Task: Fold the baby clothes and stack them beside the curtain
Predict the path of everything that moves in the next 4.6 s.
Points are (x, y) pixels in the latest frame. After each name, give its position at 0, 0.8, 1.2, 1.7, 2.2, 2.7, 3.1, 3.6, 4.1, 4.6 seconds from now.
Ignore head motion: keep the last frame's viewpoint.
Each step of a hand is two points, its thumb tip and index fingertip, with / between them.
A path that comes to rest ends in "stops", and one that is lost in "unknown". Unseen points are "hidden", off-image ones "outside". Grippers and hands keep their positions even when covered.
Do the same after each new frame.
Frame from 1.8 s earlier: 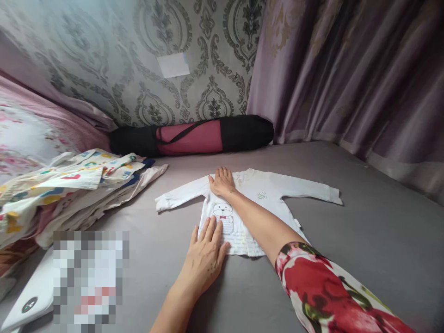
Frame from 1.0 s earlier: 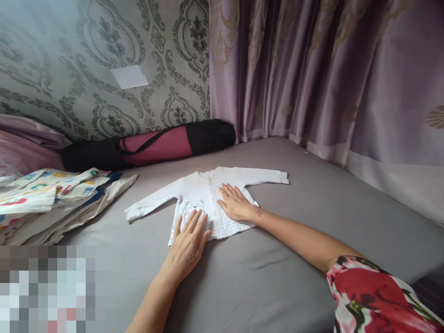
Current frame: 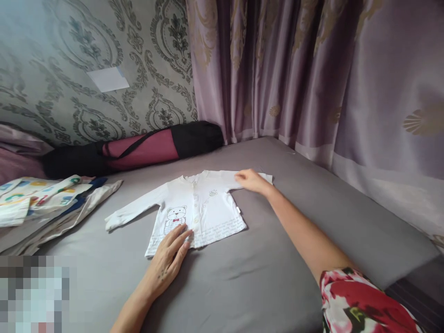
left hand: (187, 244)/(193, 232) (189, 221)/(193, 217) (214, 187)/(217, 181) (227, 183)/(222, 175) (231, 187)/(224, 171) (208, 175)/(204, 172) (188, 174)/(194, 178) (191, 183)/(184, 172) (187, 185)/(188, 177) (183, 191)/(187, 183)
right hand: (235, 178)/(233, 180) (263, 177)/(264, 175) (260, 172)/(261, 172) (256, 155)/(257, 156) (238, 152)/(239, 153) (231, 153)/(232, 155) (203, 167)/(200, 169) (237, 155)/(229, 156) (212, 180)/(212, 174) (211, 182)/(217, 173)

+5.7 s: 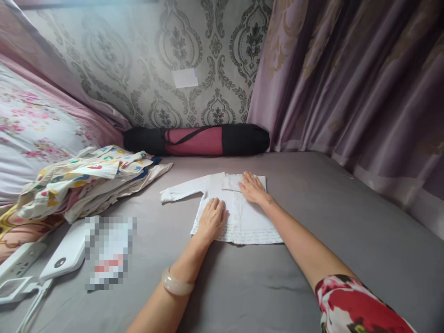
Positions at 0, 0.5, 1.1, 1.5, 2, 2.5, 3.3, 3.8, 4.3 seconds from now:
left hand: (227, 212)/(228, 204) (227, 213)/(227, 205) (224, 212)/(223, 203) (224, 212)/(224, 204) (224, 212)/(224, 204) (225, 211)/(225, 205) (224, 211)/(225, 206) (217, 204)/(219, 203) (218, 207)/(220, 200)
right hand: (240, 183)/(244, 174) (233, 186)/(235, 179) (219, 188)/(223, 179) (212, 181)/(217, 173) (220, 177)/(224, 169) (227, 176)/(229, 170) (240, 179)/(244, 171) (223, 184)/(225, 176) (175, 191)/(174, 193)

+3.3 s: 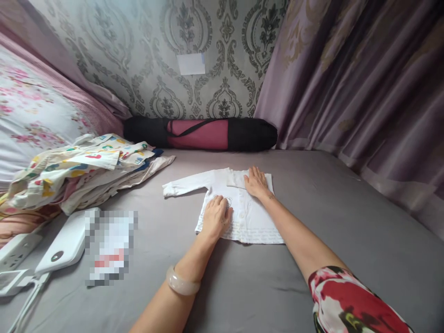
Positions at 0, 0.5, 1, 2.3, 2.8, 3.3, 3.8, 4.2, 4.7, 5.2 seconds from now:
left hand: (229, 209)/(230, 204) (222, 202)/(224, 201) (223, 204)/(225, 197) (223, 202)/(220, 193) (226, 205)/(223, 197) (225, 205)/(219, 196) (225, 205)/(224, 201) (230, 207)/(230, 200) stops
right hand: (246, 176)/(250, 169) (227, 180)/(230, 172) (178, 185)/(176, 188) (239, 158)/(239, 158) (250, 170)/(250, 172) (255, 178)/(250, 175) (242, 177)/(245, 168) (238, 182)/(242, 174) (225, 179)/(228, 171) (224, 181)/(227, 173)

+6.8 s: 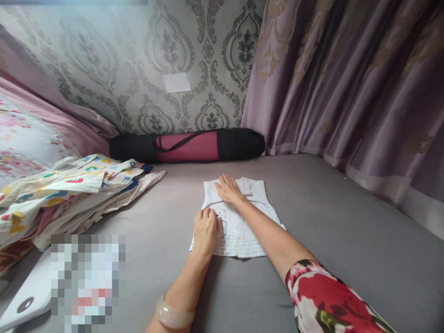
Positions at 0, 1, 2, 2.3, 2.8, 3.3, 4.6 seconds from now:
left hand: (218, 219)/(217, 216) (219, 219)/(218, 214) (223, 191)/(219, 184) (224, 190)/(220, 183) (233, 227)/(229, 211) (234, 236)/(231, 219) (200, 230)/(194, 221)
right hand: (216, 183)/(221, 177) (235, 186)/(240, 180) (243, 188)/(242, 181) (245, 187)/(243, 180) (238, 228)/(233, 211) (238, 239)/(234, 218) (278, 224)/(277, 214)

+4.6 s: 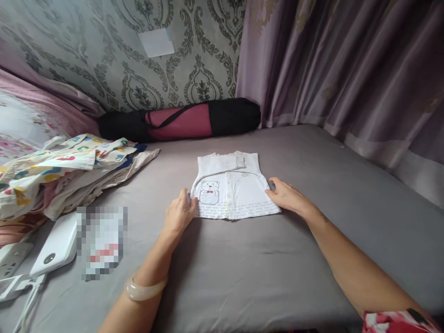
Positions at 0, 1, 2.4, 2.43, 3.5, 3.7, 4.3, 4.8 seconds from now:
white long-sleeved baby shirt: (231, 187) (232, 187) (229, 164) stops
left hand: (194, 199)/(189, 192) (194, 208)/(200, 203) (201, 152)/(203, 153) (201, 153)/(202, 153) (204, 157)/(199, 156) (217, 159)/(216, 156) (225, 160)/(221, 154) (226, 164)/(225, 157)
right hand: (268, 191)/(269, 182) (273, 206)/(261, 198) (253, 152)/(250, 150) (253, 152)/(251, 151) (246, 152)/(243, 152) (241, 155)/(241, 155) (241, 155)/(238, 151) (230, 165)/(226, 156)

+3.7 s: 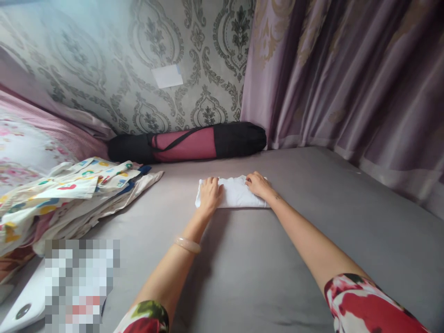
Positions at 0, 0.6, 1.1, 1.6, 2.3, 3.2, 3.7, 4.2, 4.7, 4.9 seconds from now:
left hand: (221, 186)/(219, 181) (229, 187)/(224, 179) (230, 191)/(229, 182) (226, 184)/(226, 178) (227, 187)/(225, 180) (217, 185)/(213, 179) (215, 187)/(209, 181) (209, 188)/(203, 181) (212, 186)/(205, 179) (215, 189)/(209, 182)
right hand: (246, 180)/(245, 180) (246, 181)/(243, 176) (234, 192)/(230, 181) (234, 188)/(230, 178) (233, 188)/(232, 179) (243, 184)/(245, 175) (246, 184)/(248, 177) (253, 182)/(256, 176) (249, 182)/(253, 174) unknown

